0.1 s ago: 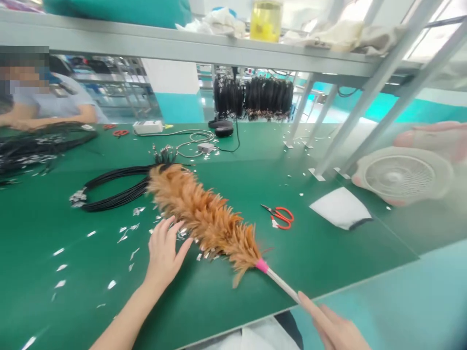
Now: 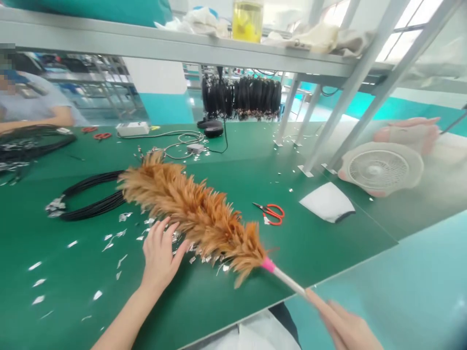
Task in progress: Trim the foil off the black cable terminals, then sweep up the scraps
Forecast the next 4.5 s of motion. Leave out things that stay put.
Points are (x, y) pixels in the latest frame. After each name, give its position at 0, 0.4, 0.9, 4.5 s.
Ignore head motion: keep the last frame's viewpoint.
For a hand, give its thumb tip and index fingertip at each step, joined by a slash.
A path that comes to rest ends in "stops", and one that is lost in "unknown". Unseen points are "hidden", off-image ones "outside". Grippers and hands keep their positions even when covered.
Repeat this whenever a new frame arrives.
brown feather duster: (226, 208) (306, 174) (249, 181) (277, 155)
left hand: (185, 240)/(179, 224) (198, 249)/(197, 234) (226, 260)/(227, 240) (221, 253)/(217, 232)

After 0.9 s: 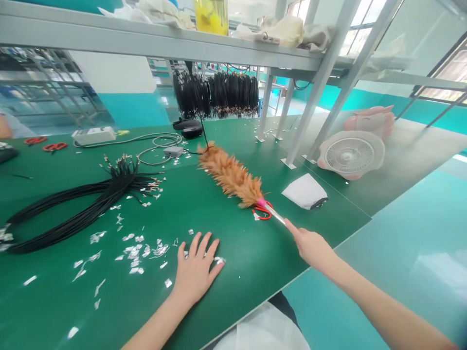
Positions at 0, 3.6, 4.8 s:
brown feather duster: (235, 180) (260, 150) (219, 142)
left hand: (219, 262)/(219, 242) (214, 256)/(206, 236) (205, 248)/(199, 233)
right hand: (304, 241)/(287, 223) (273, 183)/(276, 187) (251, 164)/(251, 162)

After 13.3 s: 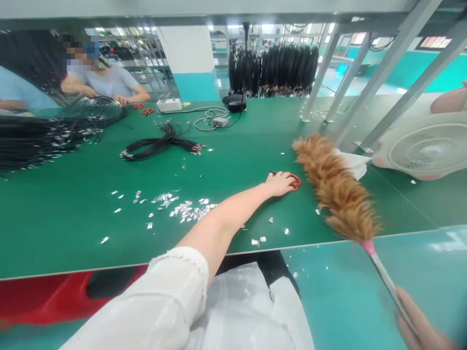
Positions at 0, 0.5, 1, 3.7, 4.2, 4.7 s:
brown feather duster: hidden (262, 180) (197, 182) hidden hidden (177, 185)
red-handled scissors: (293, 182) (231, 152) (254, 170) hidden hidden (241, 171)
cardboard scrap box: hidden hidden hidden hidden (133, 301) (57, 348)
left hand: (295, 188)/(296, 182) (238, 167)/(232, 158) (255, 179)/(252, 169) (158, 328)/(150, 323) outside outside

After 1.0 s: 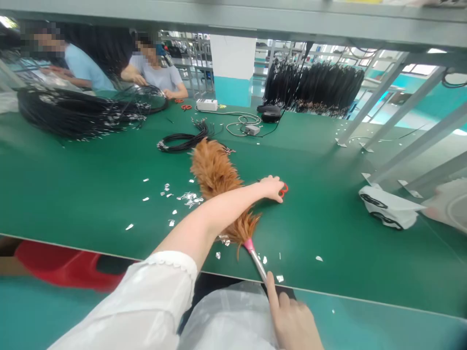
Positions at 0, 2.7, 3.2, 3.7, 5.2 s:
brown feather duster: (223, 190) hidden hidden (205, 189) (161, 256)
red-handled scissors: (282, 191) hidden hidden (268, 188) (268, 188)
cardboard scrap box: hidden hidden (132, 291) (62, 333) (132, 316)
left hand: (282, 200)/(279, 188) (147, 327)/(141, 319) outside outside (100, 335)/(95, 328)

